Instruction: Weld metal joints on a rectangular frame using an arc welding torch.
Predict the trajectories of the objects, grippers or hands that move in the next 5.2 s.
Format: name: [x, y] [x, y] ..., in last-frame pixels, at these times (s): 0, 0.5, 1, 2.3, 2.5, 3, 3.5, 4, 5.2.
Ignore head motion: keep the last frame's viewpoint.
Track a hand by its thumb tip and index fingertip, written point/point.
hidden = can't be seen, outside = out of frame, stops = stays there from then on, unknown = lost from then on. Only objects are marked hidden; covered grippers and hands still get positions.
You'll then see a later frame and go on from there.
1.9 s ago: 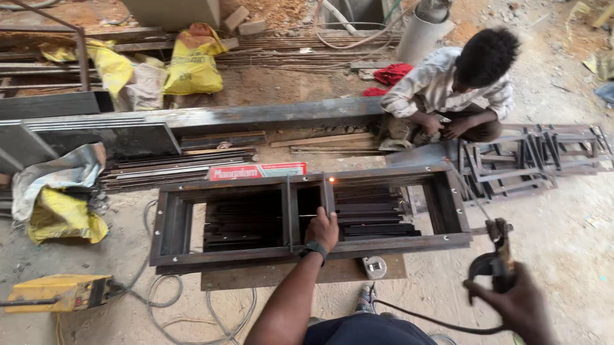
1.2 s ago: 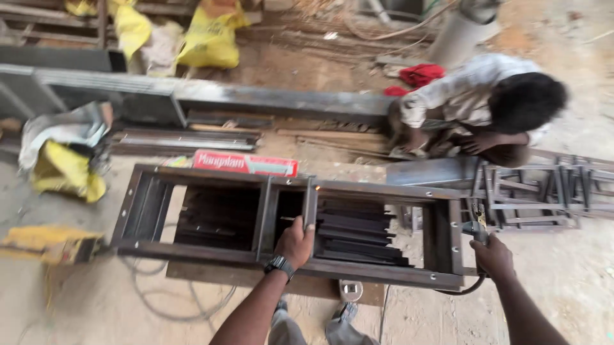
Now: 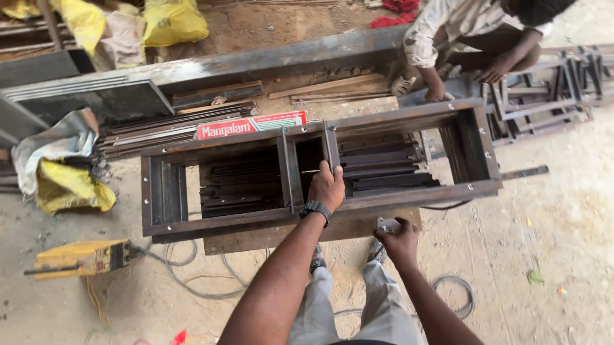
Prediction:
welding electrode holder: hidden hidden hidden hidden hidden hidden hidden [490, 175] [488, 304]
silver tape measure: [387, 227] [403, 207] [453, 270] [490, 187] [495, 187] [413, 254] [378, 223] stops
left hand: [340, 166]/[331, 167] [341, 166]/[332, 166] [342, 164]/[332, 167] [338, 182]/[322, 165] [341, 182]/[319, 166] [340, 181]/[324, 162] [343, 196]/[326, 179] [333, 206]/[318, 193] [327, 171]/[322, 172]
right hand: [377, 233]/[402, 219] [398, 211]/[410, 194] [573, 311]/[573, 300] [474, 198]/[474, 190] [476, 199]/[476, 190] [409, 255]/[413, 241] [386, 227]/[393, 220] [510, 165]/[510, 162] [496, 336]/[496, 310]

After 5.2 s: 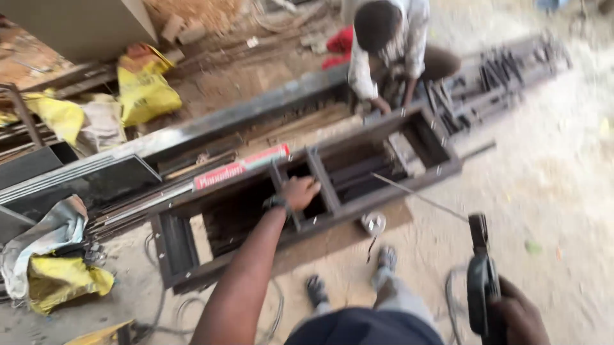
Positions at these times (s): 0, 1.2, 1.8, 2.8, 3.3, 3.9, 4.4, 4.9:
welding electrode holder: [484, 278] [387, 301] [382, 300] [386, 299] [386, 298] [463, 255] [397, 205] [379, 205]
left hand: [319, 188]/[314, 190] [326, 173]/[326, 192] [324, 172]/[319, 199] [326, 174]/[321, 189] [325, 173]/[320, 197] [319, 171]/[317, 188] [271, 180]/[283, 174] [324, 124]/[333, 121]
right hand: [498, 304]/[492, 283] outside/[407, 286] [355, 343]/[402, 284] [359, 341]/[406, 283] [360, 344]/[404, 283] [429, 284]/[480, 248] [385, 229]/[392, 212] [375, 225]/[374, 207]

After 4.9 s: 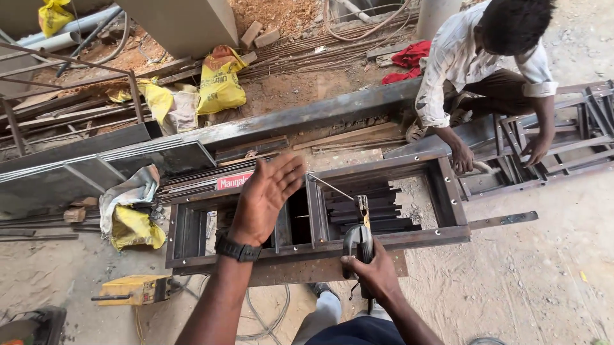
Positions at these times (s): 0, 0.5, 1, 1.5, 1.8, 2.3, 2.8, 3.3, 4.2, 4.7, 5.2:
left hand: [258, 165]/[294, 156] [314, 150]/[344, 167] [307, 152]/[336, 167] [308, 150]/[336, 165] [308, 150]/[336, 166] [273, 137]/[298, 143] [301, 149]/[332, 162] [304, 148]/[332, 163] [303, 148]/[331, 163] [303, 148]/[331, 164] [269, 141]/[297, 147]
right hand: [344, 261]/[358, 240] [343, 257]/[360, 241] [358, 251]/[365, 242] [365, 247]/[366, 246] [363, 248]/[364, 246] [358, 252]/[369, 243] [354, 250]/[362, 242] [352, 252]/[362, 241] [360, 248]/[360, 245] stops

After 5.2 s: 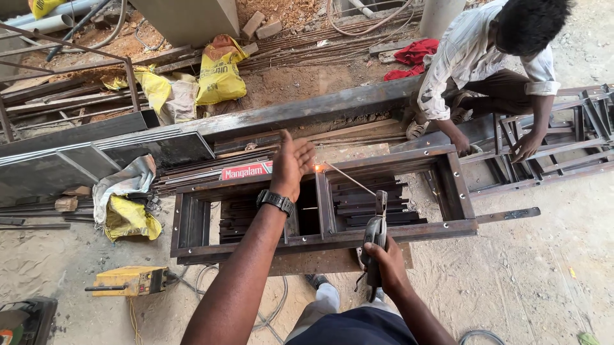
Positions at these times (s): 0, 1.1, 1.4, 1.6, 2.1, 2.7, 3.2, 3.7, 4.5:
left hand: [282, 133]/[307, 140] [316, 141]/[343, 157] [315, 142]/[342, 159] [314, 141]/[342, 158] [315, 142]/[342, 158] [311, 139]/[339, 156] [312, 140]/[339, 156] [316, 141]/[341, 157] [294, 137]/[322, 150]
right hand: [367, 245]/[372, 239] [360, 249]/[368, 239] [351, 251]/[371, 231] [352, 253]/[371, 233] [354, 251]/[372, 232] [360, 248]/[369, 236] [362, 247]/[370, 236] [364, 245]/[370, 235] [365, 240]/[372, 232]

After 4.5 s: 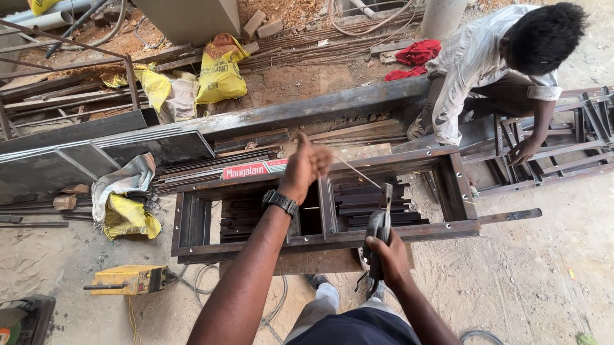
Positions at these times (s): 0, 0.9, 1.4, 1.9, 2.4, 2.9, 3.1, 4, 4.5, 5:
welding electrode holder: [381, 226] [370, 226] [371, 227] [372, 227] [373, 227] [375, 222] [376, 218] [365, 218] stops
left hand: [298, 136]/[326, 148] [321, 138]/[348, 155] [320, 138]/[346, 156] [318, 138]/[345, 156] [319, 138]/[345, 156] [318, 138]/[344, 157] [319, 138]/[345, 156] [285, 135]/[315, 142] [312, 142]/[344, 156] [312, 142]/[343, 158]
right hand: [367, 240]/[374, 231] [360, 241]/[368, 232] [361, 241]/[367, 234] [364, 239]/[367, 234] [366, 237]/[367, 235] [368, 233]/[372, 229] [367, 231]/[373, 225] [347, 251]/[376, 207] stops

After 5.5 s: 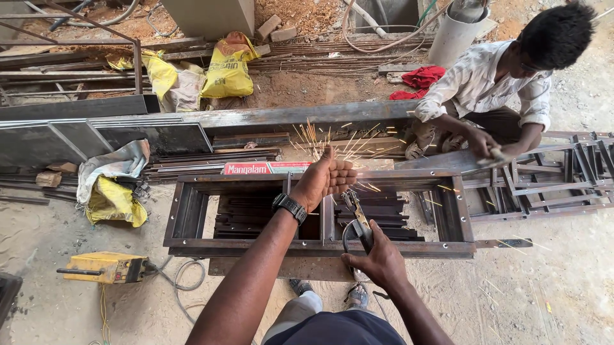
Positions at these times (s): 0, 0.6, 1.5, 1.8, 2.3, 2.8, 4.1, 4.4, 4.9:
welding electrode holder: [362, 229] [362, 229] [362, 229] [361, 223] [319, 226] [312, 229] stops
left hand: [325, 147]/[350, 166] [325, 148]/[350, 167] [326, 150]/[349, 169] [287, 140]/[314, 152] [241, 141]/[273, 146] [276, 146]/[308, 162] stops
right hand: [343, 261]/[376, 222] [344, 262]/[376, 223] [345, 261]/[377, 221] [339, 244]/[363, 219] [302, 240]/[315, 232] [290, 249]/[316, 223] [295, 248]/[316, 230] stops

